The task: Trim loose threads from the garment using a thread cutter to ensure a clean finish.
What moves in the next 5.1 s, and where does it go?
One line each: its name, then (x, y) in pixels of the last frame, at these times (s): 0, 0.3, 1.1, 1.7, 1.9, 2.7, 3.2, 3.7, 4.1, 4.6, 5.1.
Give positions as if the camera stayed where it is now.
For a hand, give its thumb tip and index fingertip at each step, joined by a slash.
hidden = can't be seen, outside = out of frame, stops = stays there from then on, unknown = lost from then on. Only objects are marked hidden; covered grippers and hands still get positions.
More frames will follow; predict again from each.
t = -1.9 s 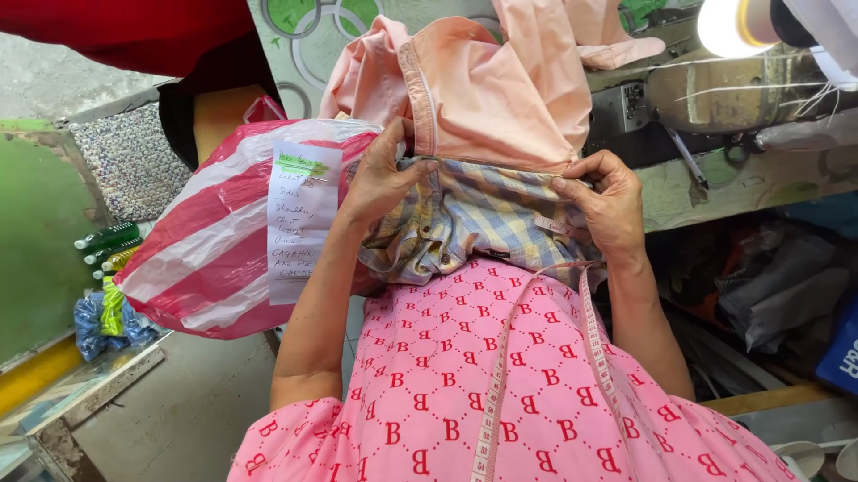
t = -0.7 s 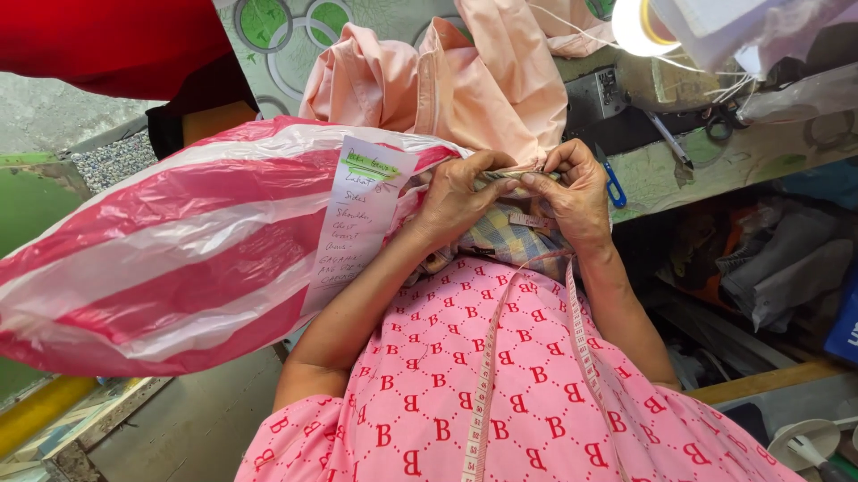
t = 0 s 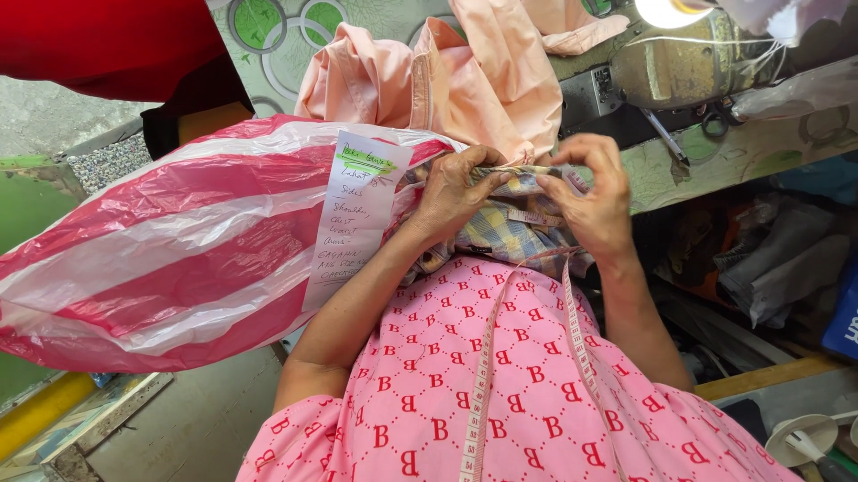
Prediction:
pink measuring tape: (488, 335) (490, 337) (463, 329) (462, 332) (461, 332) (471, 333) stops
right hand: (535, 175)/(556, 159) (521, 223)/(525, 209) (515, 176)/(522, 165) (527, 176)/(526, 167) (542, 162)/(531, 162) (534, 182)/(538, 173) (530, 182)/(535, 176) (525, 183)/(530, 175) (522, 182)/(528, 174) (519, 181)/(535, 172) (521, 183)/(537, 174)

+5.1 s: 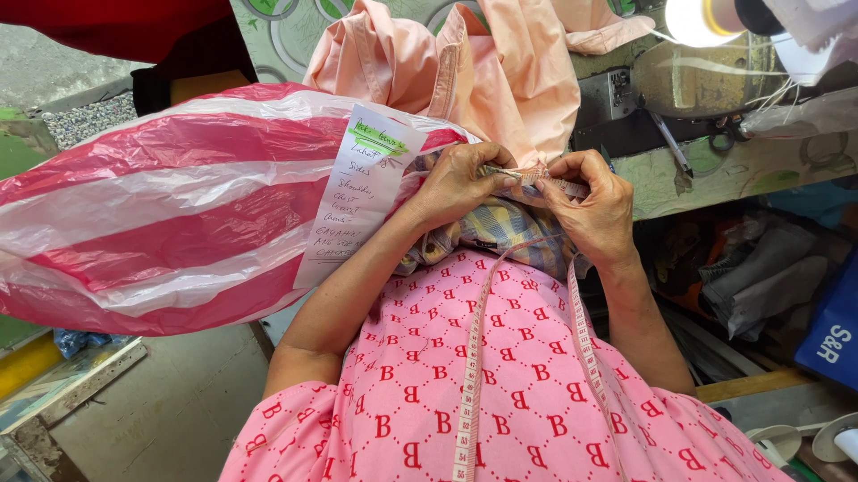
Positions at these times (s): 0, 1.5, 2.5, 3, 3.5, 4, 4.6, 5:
blue and yellow plaid shirt: (501, 224) (502, 221) (505, 227) (505, 227) (505, 227) (505, 227) (505, 227) (476, 219)
pink and white striped plastic bag: (214, 208) (216, 210) (233, 259) (233, 254) (226, 246) (232, 252) (229, 253) (217, 233)
pink measuring tape: (477, 328) (477, 327) (468, 326) (468, 327) (468, 327) (468, 326) (465, 326) (459, 365)
left hand: (516, 183)/(517, 171) (517, 174)/(518, 163) (520, 190)/(522, 186) (516, 184)/(517, 171) (507, 180)/(508, 177) (511, 185)/(518, 181) (515, 206)/(510, 167) (364, 158)/(356, 143)
right hand: (536, 180)/(554, 172) (536, 176)/(545, 164) (521, 191)/(518, 182) (524, 187)/(521, 179) (521, 184)/(519, 175) (518, 186)/(520, 173) (523, 195)/(520, 185) (639, 250)/(647, 221)

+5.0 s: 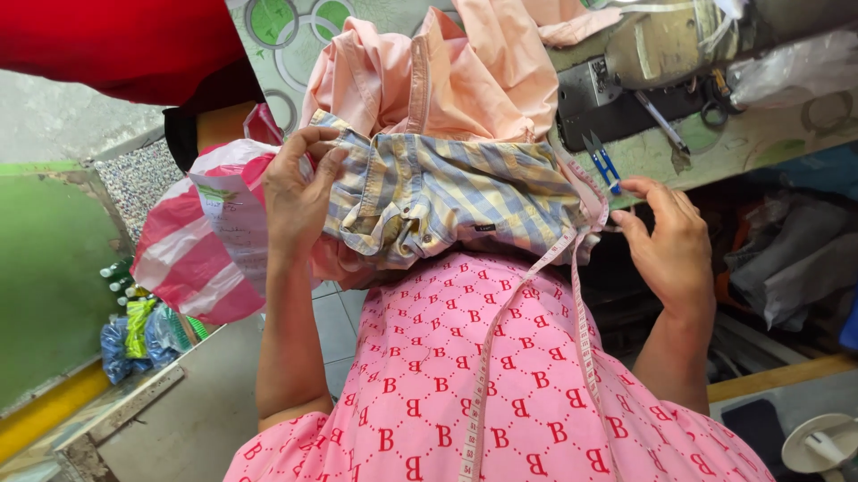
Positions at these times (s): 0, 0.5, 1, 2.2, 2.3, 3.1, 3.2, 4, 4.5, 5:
blue and yellow plaid shirt: (449, 194) (491, 209) (482, 238) (427, 250) (407, 259) (405, 266) (422, 290) (235, 296) (151, 298) (40, 300)
pink and white striped plastic bag: (208, 238) (208, 238) (208, 238) (188, 274) (170, 275) (78, 320) (63, 324) outside (48, 266) outside
left hand: (344, 148)/(336, 136) (417, 124)/(415, 119) (428, 172)/(428, 168) (137, 255)/(151, 242) (124, 267)/(139, 251) (24, 299)/(52, 297) (12, 305)/(42, 297) (159, 404)/(139, 386) (219, 416)/(224, 402) outside
right hand: (620, 217)/(624, 187) (606, 270)/(634, 229) (538, 227)/(592, 174) (533, 269)/(572, 238) (493, 258)/(549, 229) (435, 290)/(453, 249) (410, 298)/(422, 255) (192, 229)/(202, 237) (200, 196)/(174, 215) (198, 326)/(202, 274)

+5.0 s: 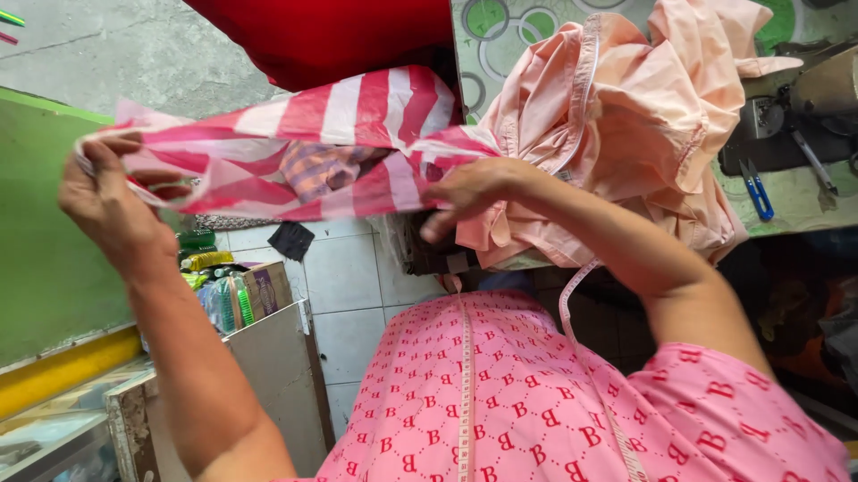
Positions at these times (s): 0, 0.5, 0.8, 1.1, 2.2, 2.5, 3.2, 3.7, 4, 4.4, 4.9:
blue and yellow plaid shirt: (322, 170) (339, 85) hidden hidden hidden hidden hidden hidden hidden hidden hidden
peach shirt: (617, 134) (617, 134) (617, 134) (617, 134) outside outside outside outside outside outside (852, 68)
pink and white striped plastic bag: (315, 154) (328, 48) (416, 79) (425, 76) (425, 84) stops
right hand: (434, 233)/(418, 198) (477, 5)/(466, 32) (500, 62)/(488, 81) (525, 126)/(523, 82) (723, 189)/(759, 147) (737, 126)/(779, 89) (711, 174)/(711, 172) (787, 210)/(790, 204) (767, 217)/(769, 209) (777, 161)/(777, 147) (698, 125)/(705, 117)

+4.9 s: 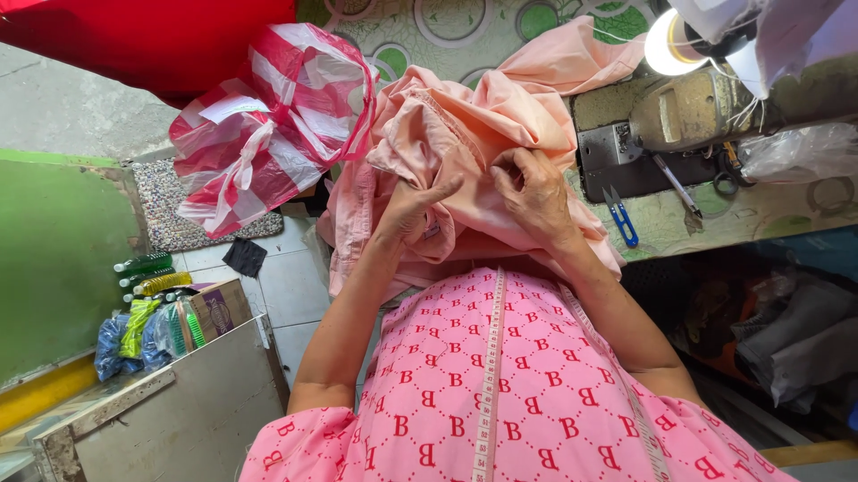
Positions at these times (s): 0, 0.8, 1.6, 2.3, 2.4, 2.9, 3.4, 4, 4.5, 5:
peach shirt: (463, 174) (464, 164) (464, 165) (461, 160) (460, 161) (463, 161) (464, 161) stops
left hand: (451, 178)/(436, 154) (476, 164)/(461, 149) (458, 186)/(448, 165) (473, 183)/(458, 160) (473, 183)/(459, 160) (472, 186)/(455, 163) (473, 184)/(454, 169) (476, 187)/(459, 169) (475, 186)/(458, 162) (498, 222)/(482, 177)
right hand: (491, 170)/(495, 163) (505, 174)/(507, 173) (521, 170)/(526, 144) (498, 183)/(498, 180) (503, 179)/(501, 175) (489, 192)/(494, 187) (494, 187)/(498, 179) (502, 182)/(515, 173) (503, 172)/(501, 173) (518, 168)/(518, 162)

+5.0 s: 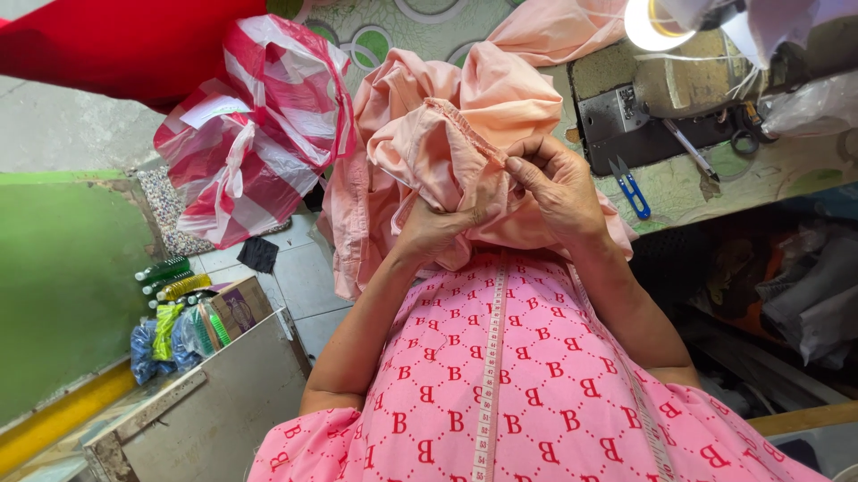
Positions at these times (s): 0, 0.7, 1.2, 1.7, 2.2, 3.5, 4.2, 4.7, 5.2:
blue thread cutter: (630, 189) (630, 189) (630, 189) (623, 178) (593, 172) (520, 177) (538, 164) (554, 146) (566, 183)
left hand: (492, 217)/(473, 170) (479, 192)/(464, 159) (499, 175)/(475, 140) (496, 158)/(471, 132) (495, 153)/(467, 131) (505, 155)/(472, 119) (512, 174)/(482, 139) (525, 177)/(497, 137) (411, 133)/(413, 120)
right hand: (508, 160)/(508, 153) (495, 171)/(501, 160) (520, 149)/(524, 138) (614, 189)/(632, 169) (594, 175)/(587, 166) (513, 169)/(521, 160) (519, 163)/(530, 158) (528, 152)/(538, 145) (556, 184)/(559, 173)

